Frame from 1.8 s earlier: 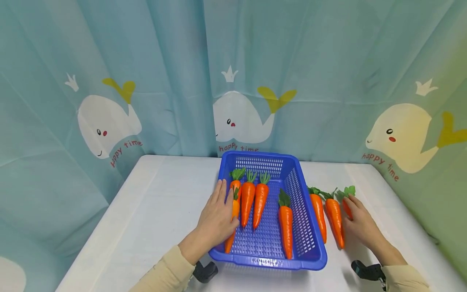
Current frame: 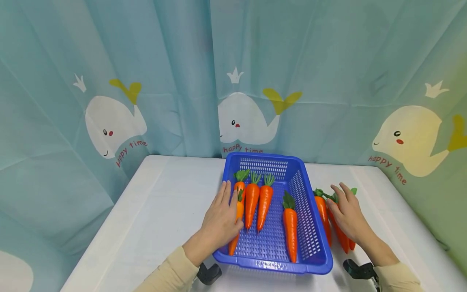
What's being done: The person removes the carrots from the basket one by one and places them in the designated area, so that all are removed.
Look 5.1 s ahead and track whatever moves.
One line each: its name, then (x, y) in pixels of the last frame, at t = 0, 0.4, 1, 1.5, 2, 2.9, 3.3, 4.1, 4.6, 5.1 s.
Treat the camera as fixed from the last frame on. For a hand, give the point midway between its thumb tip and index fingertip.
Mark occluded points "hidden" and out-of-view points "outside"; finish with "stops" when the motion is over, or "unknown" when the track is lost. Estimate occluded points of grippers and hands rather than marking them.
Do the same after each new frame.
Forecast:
orange toy carrot with thin stalks: (265, 204) (265, 204) (265, 204) (265, 204) (265, 204) (265, 204) (265, 204) (267, 200) (271, 197) (271, 196)
right hand: (331, 192) (322, 187) (305, 185) (299, 180) (286, 181) (272, 192) (263, 195) (264, 215) (271, 205) (268, 203)

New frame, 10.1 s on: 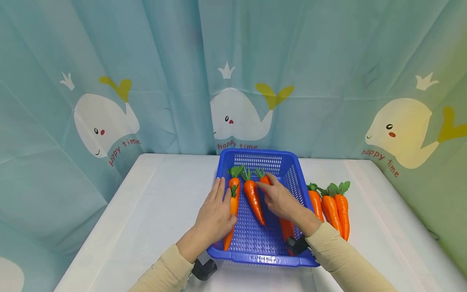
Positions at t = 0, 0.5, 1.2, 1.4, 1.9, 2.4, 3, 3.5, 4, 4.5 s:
orange toy carrot with thin stalks: (269, 188) (268, 184) (276, 185) (276, 184) (278, 181) (289, 181) (297, 180) (314, 181) (327, 188) (342, 196)
right hand: (261, 190) (262, 192) (274, 186) (276, 184) (282, 181) (293, 180) (305, 177) (320, 180) (334, 186) (347, 194)

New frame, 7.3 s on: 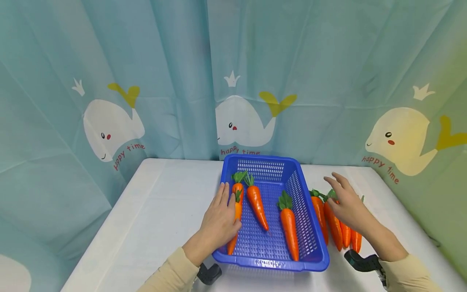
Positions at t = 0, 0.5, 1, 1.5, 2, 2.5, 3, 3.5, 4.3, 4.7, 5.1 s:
orange toy carrot with broad leaves: (290, 230) (290, 230) (290, 230) (290, 230) (289, 232) (288, 230) (280, 221) (284, 219) (277, 199) stops
right hand: (327, 188) (305, 185) (291, 194) (282, 199) (277, 209) (274, 215) (271, 202) (271, 207) (270, 198) (275, 199) (274, 200)

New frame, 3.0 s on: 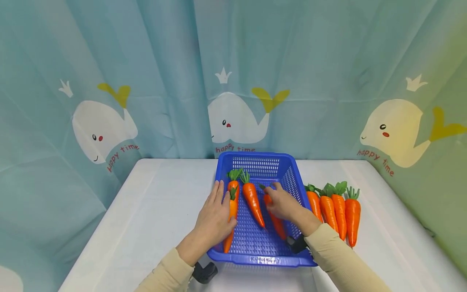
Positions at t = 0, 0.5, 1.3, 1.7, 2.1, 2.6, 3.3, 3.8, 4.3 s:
orange toy carrot with broad leaves: (276, 217) (279, 216) (273, 196) (274, 192) (274, 194) (274, 195) (272, 195) (269, 189) (269, 187)
right hand: (266, 199) (267, 204) (265, 195) (270, 195) (269, 197) (270, 201) (267, 195) (264, 192) (265, 189)

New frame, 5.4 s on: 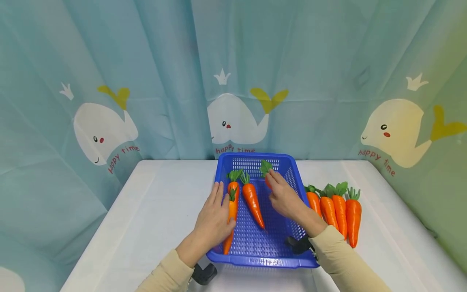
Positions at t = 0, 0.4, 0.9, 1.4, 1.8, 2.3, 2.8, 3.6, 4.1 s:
orange toy carrot with broad leaves: (271, 183) (275, 185) (278, 184) (280, 184) (286, 183) (291, 182) (299, 179) (314, 181) (322, 183)
right hand: (270, 183) (274, 185) (278, 184) (280, 183) (287, 182) (292, 180) (299, 179) (313, 180) (321, 183)

